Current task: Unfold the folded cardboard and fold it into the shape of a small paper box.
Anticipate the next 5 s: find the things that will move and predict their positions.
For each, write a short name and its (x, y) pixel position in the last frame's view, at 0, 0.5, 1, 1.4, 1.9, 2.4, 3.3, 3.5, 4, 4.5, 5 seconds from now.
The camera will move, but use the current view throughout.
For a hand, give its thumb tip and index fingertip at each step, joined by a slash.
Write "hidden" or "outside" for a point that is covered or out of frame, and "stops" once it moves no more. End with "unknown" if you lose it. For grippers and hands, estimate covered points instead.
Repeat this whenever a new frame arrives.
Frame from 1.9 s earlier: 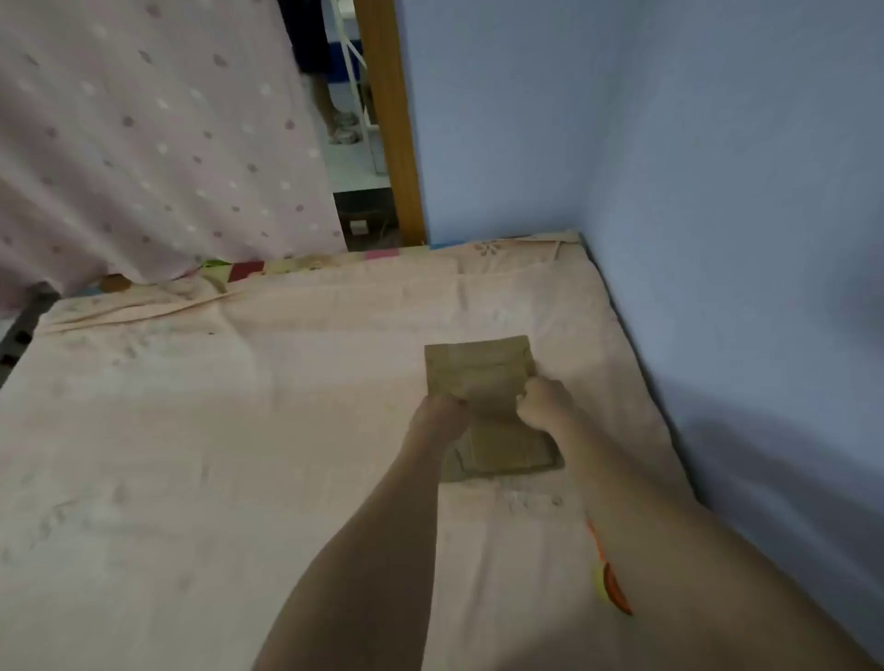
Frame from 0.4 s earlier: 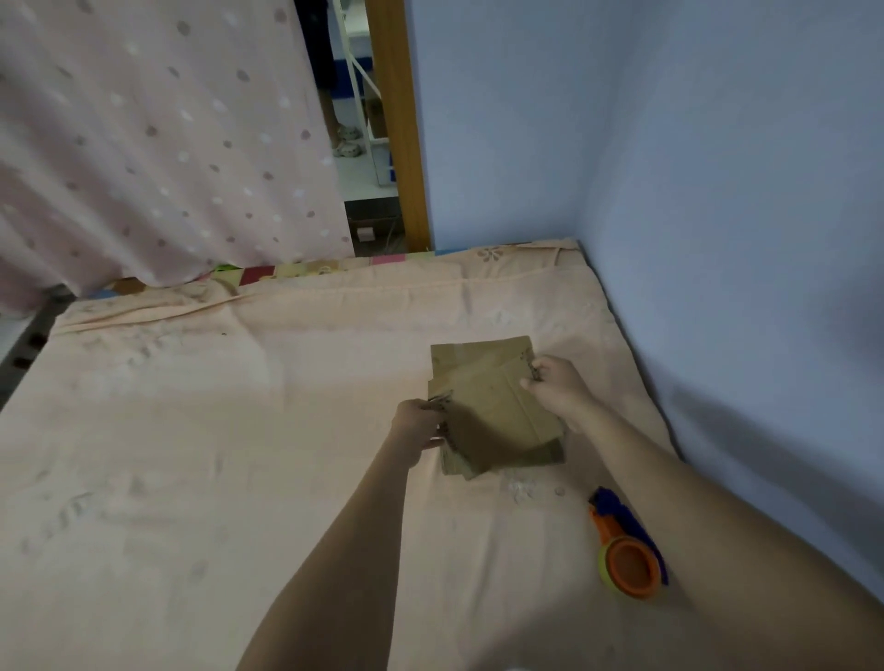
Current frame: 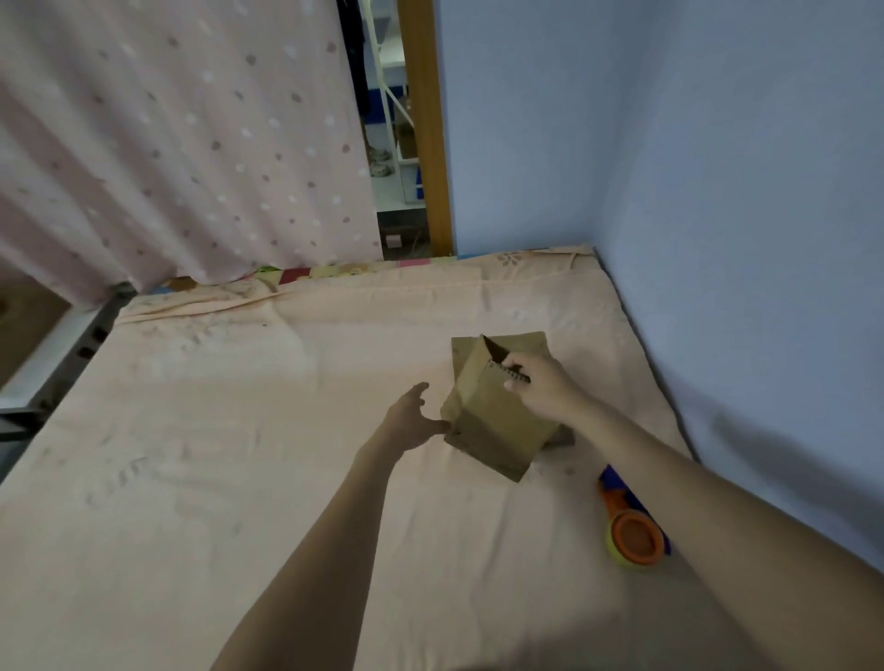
small brown cardboard box: (500, 412) (429, 451) (383, 455) (382, 471) (410, 482) (427, 497) (427, 517) (428, 518) (425, 513) (427, 501) (422, 512)
left hand: (454, 423)/(425, 384) (413, 444)/(396, 402) (356, 453)/(355, 432) (346, 468)/(344, 454) (358, 483)/(356, 482) (361, 495)/(378, 489) (376, 514)/(380, 503) (376, 515)/(380, 503) (379, 510)/(384, 497) (380, 508)/(394, 459) (379, 496)/(391, 486)
right hand: (504, 380)/(496, 370) (438, 407)/(434, 392) (419, 435)/(428, 416) (416, 457)/(432, 449) (444, 472)/(450, 464) (462, 494)/(468, 483) (467, 518)/(469, 508) (467, 519)/(468, 511) (457, 516)/(461, 495) (432, 491)/(466, 460) (462, 490)/(463, 477)

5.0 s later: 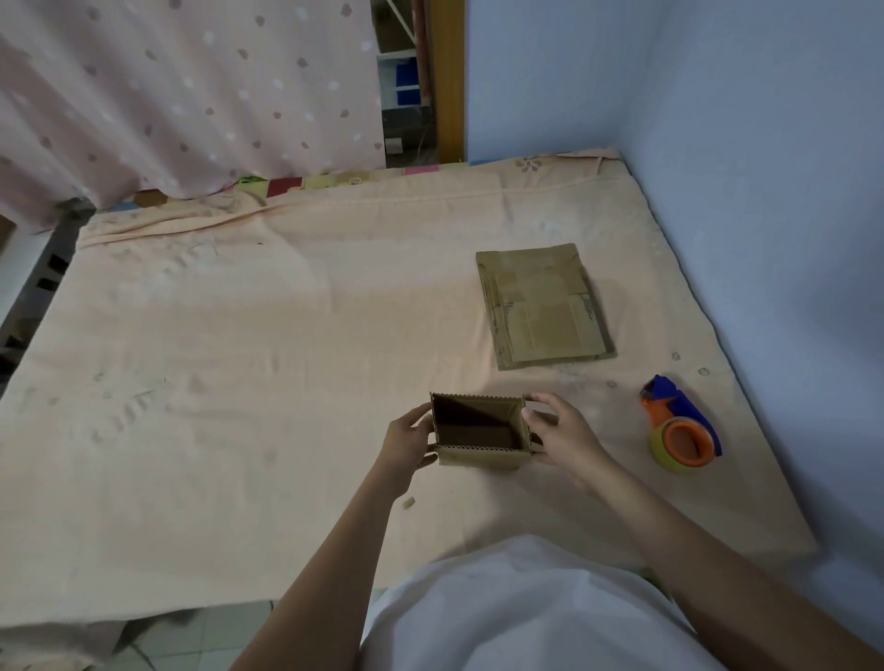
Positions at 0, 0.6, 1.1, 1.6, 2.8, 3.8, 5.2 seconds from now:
left hand: (431, 417)/(441, 406) (433, 415)/(449, 419) (437, 412)/(442, 410) (439, 416)/(440, 410) (447, 421)/(441, 416) (444, 429)/(439, 417) (451, 416)/(442, 408)
right hand: (525, 406)/(522, 393) (514, 416)/(518, 402) (498, 438)/(505, 385) (533, 412)/(513, 377) (510, 425)/(522, 417) (509, 413)/(514, 424) (497, 429)/(514, 408)

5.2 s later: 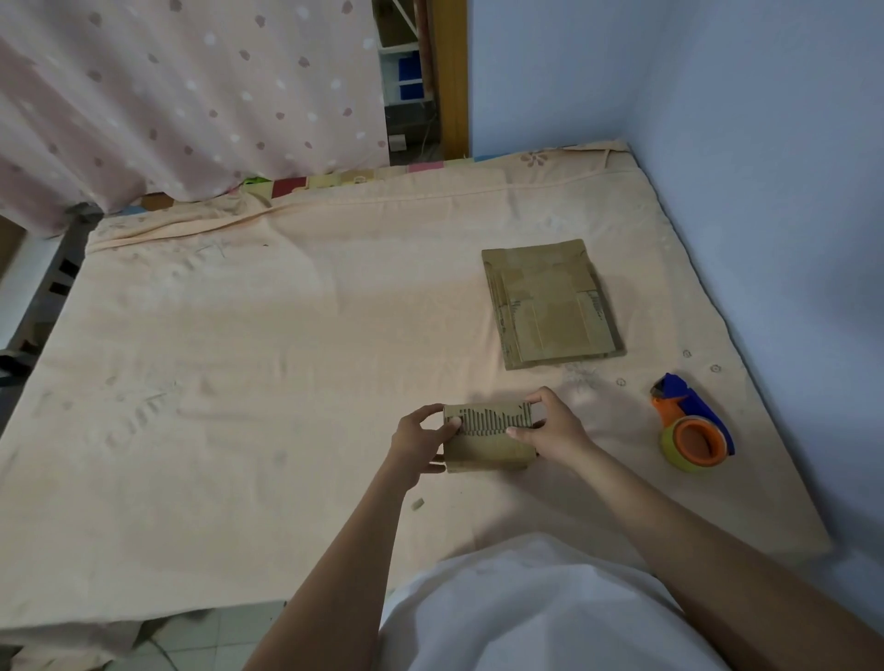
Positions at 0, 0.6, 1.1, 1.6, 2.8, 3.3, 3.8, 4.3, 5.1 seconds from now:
small brown cardboard box: (489, 434) (488, 424) (495, 405) (480, 396) (487, 421) (487, 433) stops
left hand: (459, 417)/(450, 409) (464, 422)/(452, 403) (475, 418)/(459, 380) (468, 403)/(438, 371) (438, 403)/(458, 409) (443, 420)/(454, 421) (449, 427)/(450, 422) (449, 433)/(446, 424) (446, 434)/(446, 422)
right hand: (506, 430)/(523, 408) (517, 404)/(526, 406) (517, 388)/(515, 405) (502, 418)/(519, 379) (529, 397)/(518, 402) (521, 427)/(517, 427) (525, 430)/(524, 422) (522, 431)/(527, 425) (512, 389)/(523, 420)

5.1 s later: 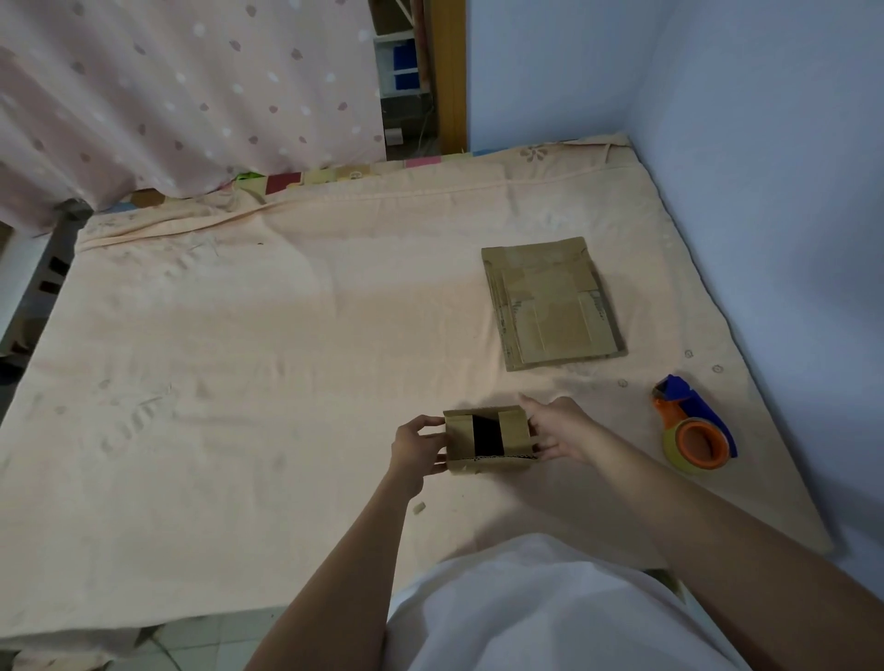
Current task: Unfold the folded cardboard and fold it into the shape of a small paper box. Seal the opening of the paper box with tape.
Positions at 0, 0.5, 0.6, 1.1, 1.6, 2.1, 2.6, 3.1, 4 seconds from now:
small brown cardboard box: (490, 439) (491, 441) (490, 440) (489, 440) (489, 438) (510, 439) (573, 433) (595, 421) (614, 422)
left hand: (447, 439)/(446, 427) (461, 432)/(449, 427) (453, 431)/(447, 427) (451, 432)/(445, 427) (459, 435)/(452, 416) (479, 436)/(470, 412) (544, 428)/(532, 405) (564, 421)/(553, 400) (592, 425)/(591, 393)
right hand: (513, 393)/(524, 424) (515, 428)/(534, 440) (514, 427)/(536, 441) (499, 458)/(511, 413) (504, 437)/(522, 417) (524, 434)/(535, 423) (593, 425)/(601, 413) (618, 416)/(619, 406) (635, 398)/(637, 397)

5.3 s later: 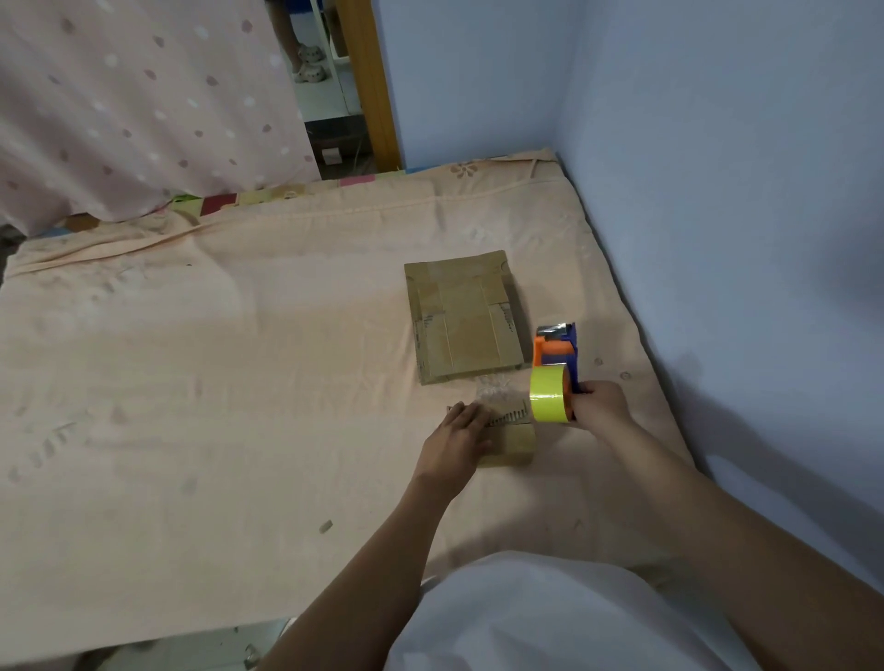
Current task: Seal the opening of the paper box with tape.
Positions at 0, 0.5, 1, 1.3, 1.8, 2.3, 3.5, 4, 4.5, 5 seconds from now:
orange and blue tape dispenser: (554, 375) (495, 382) (483, 386) (477, 381) (468, 380) (437, 387) (450, 407) (448, 417) (454, 419) (458, 424)
left hand: (487, 437)/(489, 409) (470, 400)/(486, 397) (466, 412)/(477, 412) (462, 407)/(474, 403) (457, 401)/(461, 409) (421, 407)/(414, 412) (427, 434)/(429, 387) (428, 446)/(428, 399) (430, 445)/(434, 398) (429, 444)/(445, 397)
right hand: (560, 404)/(556, 399) (503, 402)/(498, 390) (500, 394)/(491, 390) (526, 414)/(520, 403) (514, 432)/(506, 416) (514, 431)/(521, 413) (513, 421)/(539, 405) (519, 424)/(510, 432) (507, 421)/(498, 420) (515, 426)/(511, 431)

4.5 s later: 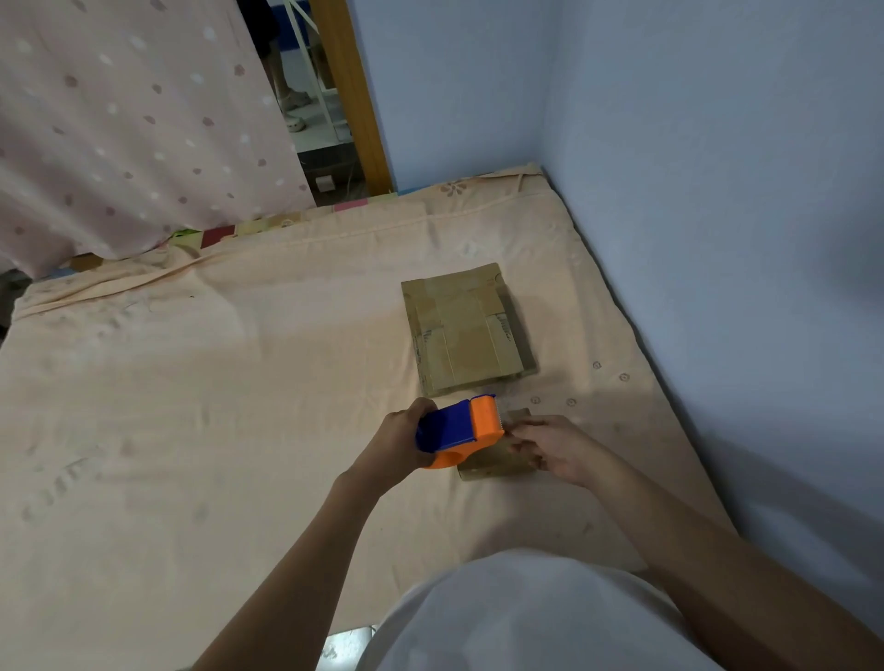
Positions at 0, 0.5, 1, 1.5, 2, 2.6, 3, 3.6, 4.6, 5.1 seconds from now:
orange and blue tape dispenser: (459, 430) (463, 435) (461, 432) (466, 436) (439, 447) (445, 443) stops
left hand: (437, 457)/(438, 411) (436, 456)/(448, 410) (437, 458)/(445, 406) (440, 461)/(447, 408) (409, 468)/(426, 419) (410, 464)/(428, 416) (414, 466)/(430, 416) stops
right hand: (510, 429)/(502, 428) (519, 433)/(515, 439) (520, 426)/(522, 427) (524, 429)/(530, 417) (548, 434)/(547, 439) (539, 428)/(544, 431) (543, 434)/(546, 437) (542, 441)/(549, 439) (538, 433)/(538, 430) (511, 446)/(503, 414)

